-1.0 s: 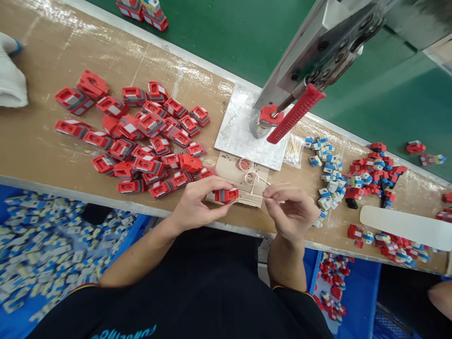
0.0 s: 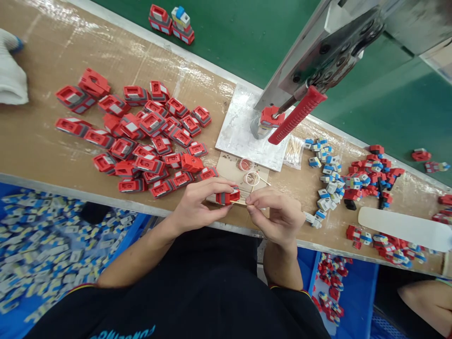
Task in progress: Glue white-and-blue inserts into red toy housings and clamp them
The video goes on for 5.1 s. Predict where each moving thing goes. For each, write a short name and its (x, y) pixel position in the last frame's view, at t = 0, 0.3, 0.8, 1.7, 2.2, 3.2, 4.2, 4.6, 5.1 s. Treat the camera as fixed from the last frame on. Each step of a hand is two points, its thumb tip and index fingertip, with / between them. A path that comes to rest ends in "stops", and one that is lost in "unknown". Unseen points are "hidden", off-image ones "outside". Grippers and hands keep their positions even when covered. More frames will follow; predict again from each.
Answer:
red toy housing: (227, 197) (227, 197) (228, 198) (228, 200) (229, 199) (222, 188) (253, 200) (257, 206) (238, 201)
white-and-blue insert: hidden hidden hidden hidden hidden hidden (320, 202) (283, 221) (249, 201)
cotton swab: (242, 199) (252, 196) (243, 199) (241, 205) (242, 199) (250, 181) (263, 180) stops
left hand: (231, 202)/(237, 195) (231, 203)/(236, 195) (232, 203)/(237, 196) (231, 206)/(236, 196) (232, 205)/(239, 196) (225, 198)/(224, 187) (250, 216)/(252, 194) (251, 224)/(265, 200) (252, 212)/(253, 196)
right hand: (248, 202)/(250, 210) (258, 198)/(262, 205) (249, 203)/(249, 212) (247, 205)/(248, 215) (248, 199)/(246, 209) (254, 184)/(253, 184) (326, 209)/(331, 191) (276, 223)/(294, 219) (252, 218)/(241, 213)

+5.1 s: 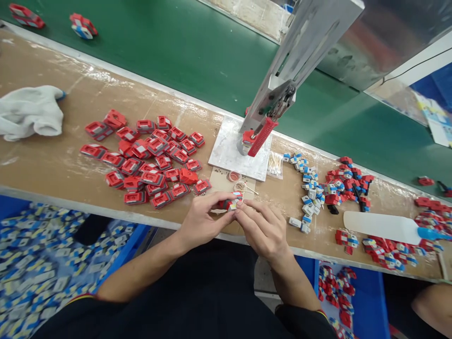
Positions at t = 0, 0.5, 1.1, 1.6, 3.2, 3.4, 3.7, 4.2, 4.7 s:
red toy housing: (226, 202) (199, 183) (175, 174) (187, 153) (247, 140) (249, 140) (252, 140) (252, 140) (248, 141)
red toy housing with insert: (249, 138) (249, 138) (255, 138) (318, 129) (404, 95) stops
white-and-blue insert: (235, 202) (199, 193) (170, 184) (201, 161) hidden hidden hidden hidden hidden
red clamp press lever: (262, 137) (261, 137) outside outside (262, 136) (261, 137) (299, 134) (284, 141) (259, 147)
left hand: (239, 211)/(239, 199) (193, 196)/(190, 167) (164, 188)/(162, 166) (202, 160)/(186, 151) (250, 147)/(246, 143) unknown
right hand: (239, 216)/(228, 210) (254, 176)/(250, 166) (247, 144)/(257, 135) (310, 126)/(313, 126) (221, 172)/(239, 174) (246, 154)/(255, 148) (301, 130)/(293, 121) (290, 142)/(288, 136) (249, 155)/(248, 150)

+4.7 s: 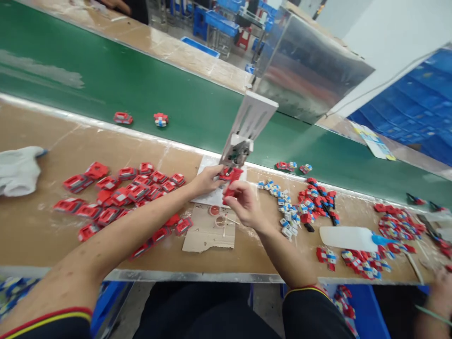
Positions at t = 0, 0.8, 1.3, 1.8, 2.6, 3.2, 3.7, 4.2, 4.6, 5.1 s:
red toy housing: (282, 167) (286, 163) (251, 202) (293, 188) (271, 204) (226, 199) (287, 267) (279, 267) (266, 261) (255, 264)
red toy housing: (123, 119) (123, 119) (123, 119) (123, 119) (123, 119) (123, 119) (183, 135) (161, 147) (159, 164) (158, 167)
red clamp press lever: (232, 185) (232, 178) (232, 178) (247, 177) (241, 186) (231, 177) stops
right hand: (222, 195)/(222, 190) (279, 158)/(282, 157) (247, 220)/(240, 198) (281, 239)/(248, 188) (257, 240)/(240, 205) (217, 212)/(218, 196) (278, 281)/(273, 254) (274, 278)/(273, 256) (258, 271)/(261, 252) (246, 267)/(246, 254)

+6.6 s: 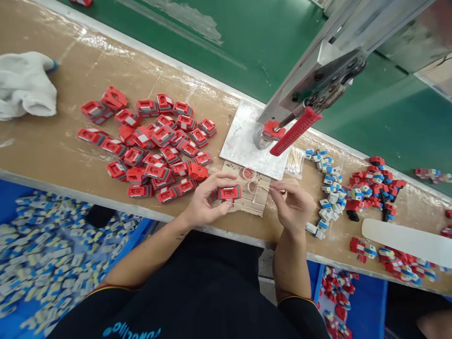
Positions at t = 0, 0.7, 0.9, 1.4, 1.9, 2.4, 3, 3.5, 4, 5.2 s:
cotton swab: (266, 188) (242, 199) (242, 197) (257, 188) (246, 198) (251, 198) (266, 190) (251, 198) (255, 187) (270, 192)
right hand: (268, 188)/(268, 191) (250, 199)/(253, 201) (247, 198)/(250, 200) (259, 188)/(255, 193) (254, 202)/(259, 203) (260, 200)/(265, 202) (271, 193)/(272, 198) (255, 197)/(258, 202) (260, 187)/(257, 192) (272, 192)/(274, 195)

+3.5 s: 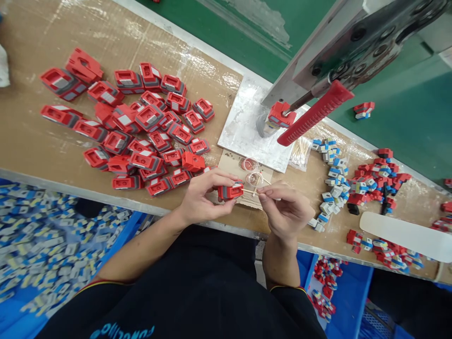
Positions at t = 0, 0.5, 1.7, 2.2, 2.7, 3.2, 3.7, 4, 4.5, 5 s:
red toy housing: (230, 192) (230, 192) (229, 192) (230, 190) (254, 209) (259, 219) (255, 220) (252, 214) (252, 210) (209, 182)
white-and-blue insert: hidden hidden hidden (346, 158) (346, 214) (303, 234) (279, 242) (268, 229) (259, 221) (208, 194)
cotton swab: (251, 192) (256, 180) (273, 186) (267, 181) stops
left hand: (237, 198)/(236, 188) (238, 198)/(236, 188) (236, 199)/(234, 189) (232, 197)/(232, 188) (254, 219)/(257, 200) (260, 231)/(265, 205) (255, 231)/(260, 206) (255, 230)/(246, 211) (253, 240)/(243, 215) (211, 210)/(192, 186)
right hand: (258, 193)/(261, 199) (262, 180)/(259, 186) (276, 186)/(278, 191) (330, 157)/(330, 148) (344, 220)/(349, 201) (307, 252)/(307, 242) (264, 248)/(284, 236) (253, 235)/(273, 222) (249, 231)/(263, 219) (291, 167)/(284, 153)

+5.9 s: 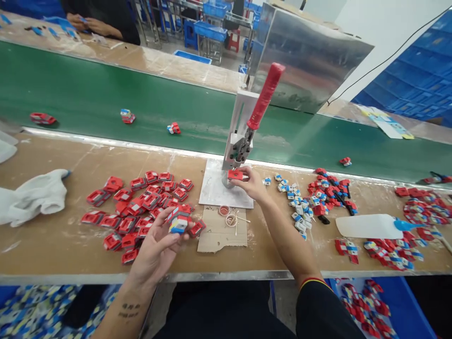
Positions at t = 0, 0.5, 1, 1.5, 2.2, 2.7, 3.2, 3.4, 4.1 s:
red toy housing: (237, 175) (254, 170) (274, 163) stops
red toy housing: (179, 216) (197, 185) (216, 164) (230, 174) (233, 175) (230, 177) (228, 179) (224, 185) (224, 185)
red toy housing: hidden hidden (268, 136) (307, 62) (293, 146) (215, 194) (250, 193) (312, 243) (278, 247)
red clamp press lever: (266, 96) (266, 96) (266, 96) (263, 95) (250, 178) (247, 165) (235, 182) stops
left hand: (178, 233)/(173, 210) (207, 190)/(195, 182) (222, 173)/(214, 165) (232, 182)/(226, 172) (236, 182)/(229, 175) unknown
right hand: (232, 181)/(238, 174) (249, 149)/(254, 142) (262, 131)/(260, 130) (336, 62)/(317, 30) (309, 152)/(286, 120) (214, 208)/(193, 193) (254, 198)/(244, 184) (322, 231)/(312, 213) (292, 241)/(287, 230)

